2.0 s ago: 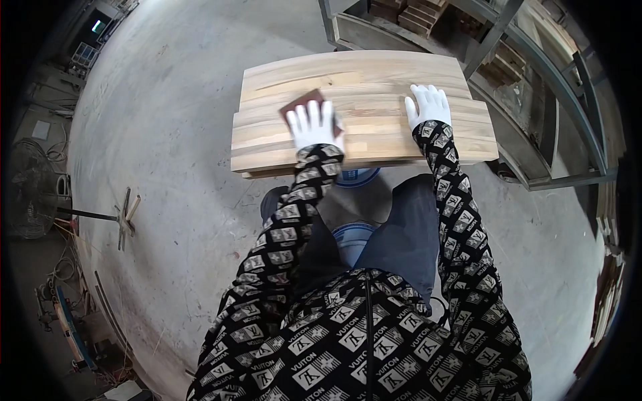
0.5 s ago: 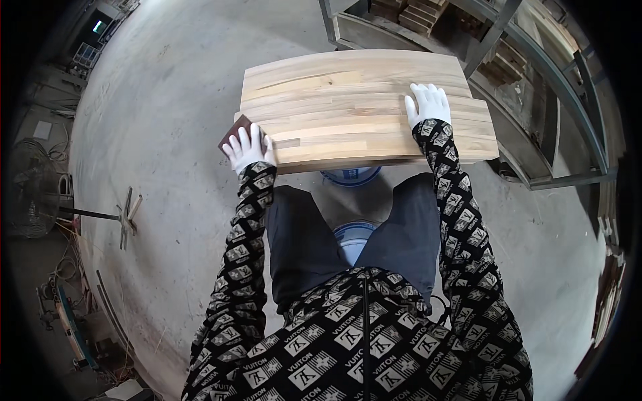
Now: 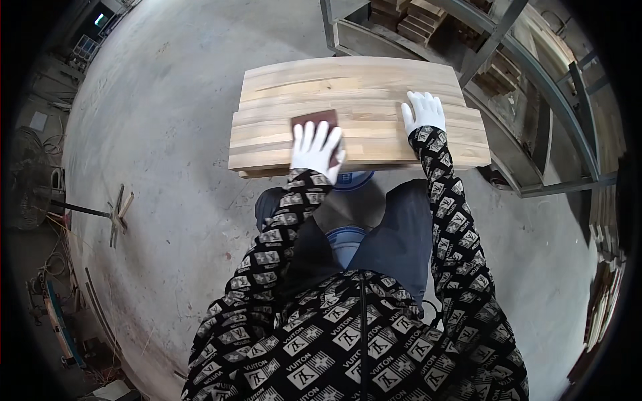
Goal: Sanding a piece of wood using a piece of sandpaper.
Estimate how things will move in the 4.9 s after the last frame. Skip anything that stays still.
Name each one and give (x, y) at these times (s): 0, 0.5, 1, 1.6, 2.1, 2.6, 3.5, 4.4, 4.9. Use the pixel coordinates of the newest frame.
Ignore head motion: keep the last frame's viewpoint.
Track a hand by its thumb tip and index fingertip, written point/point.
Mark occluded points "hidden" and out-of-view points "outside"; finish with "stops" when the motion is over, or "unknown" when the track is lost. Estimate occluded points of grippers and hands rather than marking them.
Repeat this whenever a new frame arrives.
reddish-brown sandpaper pad: (315, 134) (316, 124) (241, 129) (332, 121) (300, 127) (250, 128) (251, 134) (253, 140) (351, 133)
left hand: (337, 154)/(336, 128) (338, 139)/(330, 113) (266, 132)/(257, 114) (351, 137)/(353, 114) (325, 138)/(318, 117) (280, 135)/(272, 115) (273, 142)/(265, 123) (281, 149)/(272, 130) (373, 149)/(370, 126)

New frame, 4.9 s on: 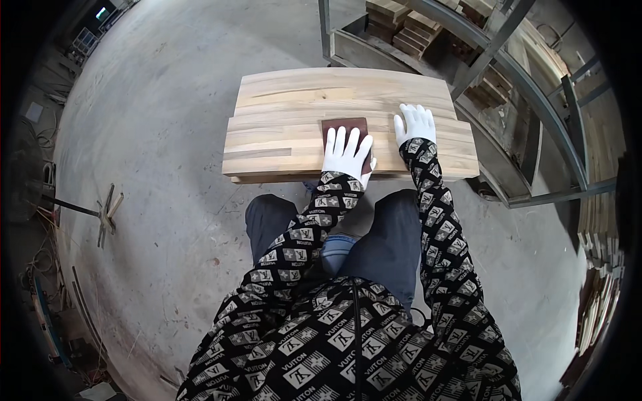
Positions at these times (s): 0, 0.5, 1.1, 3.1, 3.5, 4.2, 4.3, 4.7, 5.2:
reddish-brown sandpaper pad: (346, 143) (235, 152) (271, 144) (290, 115) (347, 136) (358, 150) (337, 150) (237, 148) (300, 145)
left hand: (367, 159)/(365, 136) (255, 152)/(244, 135) (293, 157)/(288, 136) (313, 121)/(304, 102) (364, 151)/(366, 129) (376, 167)/(376, 144) (355, 168)/(357, 146) (263, 153)/(256, 134) (319, 162)/(320, 139)

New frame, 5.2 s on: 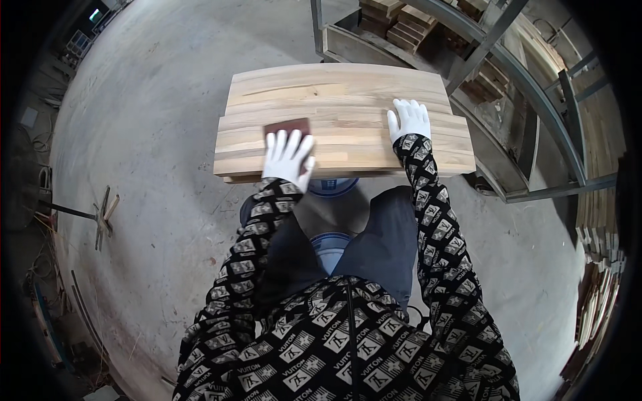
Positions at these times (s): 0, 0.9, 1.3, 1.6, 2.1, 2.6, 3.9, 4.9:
reddish-brown sandpaper pad: (288, 143) (257, 138) (301, 126) (320, 141) (294, 111) (237, 145) (334, 145) (333, 132)
left hand: (308, 160)/(308, 137) (280, 149)/(276, 128) (326, 139)/(321, 118) (337, 156)/(340, 134) (318, 119)/(312, 100) (266, 154)/(261, 134) (350, 159)/(351, 136) (349, 148)/(353, 126)

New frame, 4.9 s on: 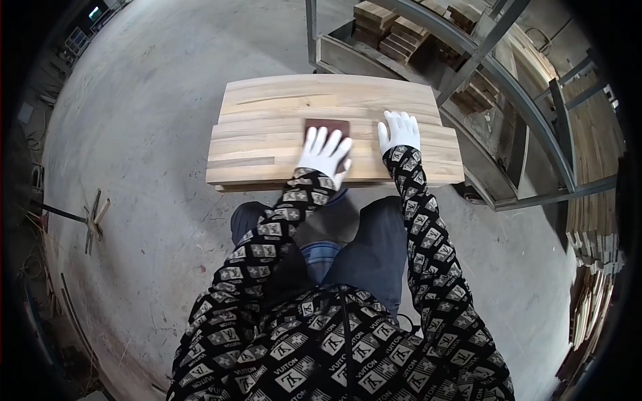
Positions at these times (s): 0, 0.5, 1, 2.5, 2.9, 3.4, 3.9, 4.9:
reddish-brown sandpaper pad: (326, 143) (255, 146) (245, 153) (313, 162) (230, 159) (278, 160) (302, 150) (323, 160)
left hand: (341, 159)/(345, 137) (278, 155)/(271, 135) (268, 167)/(264, 145) (331, 181)/(332, 155) (258, 164)/(248, 145) (297, 176)/(296, 153) (325, 165)/(322, 142) (340, 178)/(342, 154)

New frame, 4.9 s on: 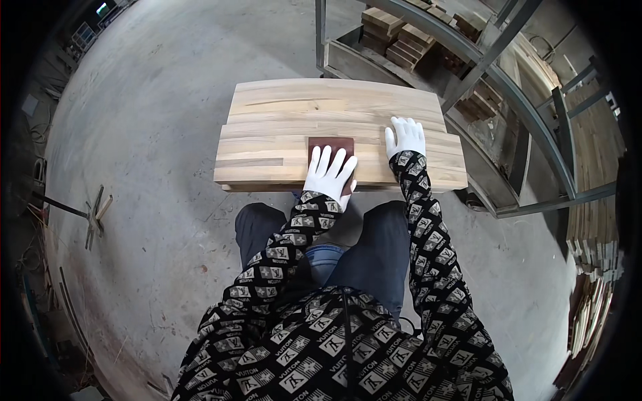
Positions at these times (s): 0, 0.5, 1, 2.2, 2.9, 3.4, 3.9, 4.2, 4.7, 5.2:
reddish-brown sandpaper pad: (331, 162) (227, 162) (295, 162) (236, 152) (222, 162) (333, 162) (226, 156) (337, 160) (212, 156) (347, 156)
left hand: (347, 181)/(350, 157) (254, 165)/(245, 146) (313, 180)/(313, 157) (260, 158)/(253, 139) (251, 169)/(243, 151) (352, 181)/(354, 157) (250, 159)/(241, 141) (355, 177)/(357, 154) (233, 157)/(223, 140) (358, 174)/(363, 152)

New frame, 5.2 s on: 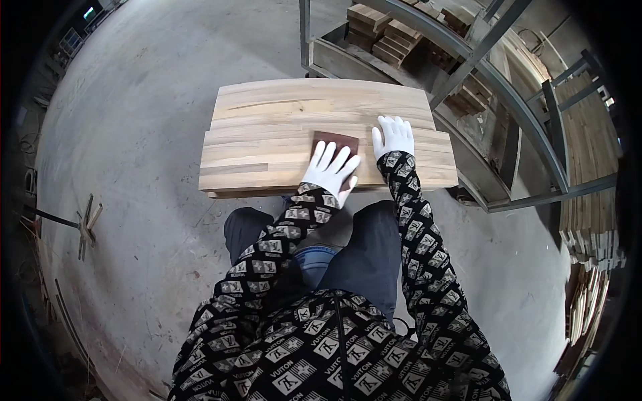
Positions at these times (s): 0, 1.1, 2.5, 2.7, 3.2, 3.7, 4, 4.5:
reddish-brown sandpaper pad: (334, 157) (215, 160) (323, 165) (253, 157) (312, 154) (210, 150) (314, 135) (204, 162)
left hand: (346, 176)/(350, 154) (245, 168)/(240, 146) (339, 182)/(340, 158) (276, 169)/(272, 147) (330, 166)/(327, 142) (234, 149)/(223, 132) (336, 147)/(332, 125) (231, 165)/(221, 146)

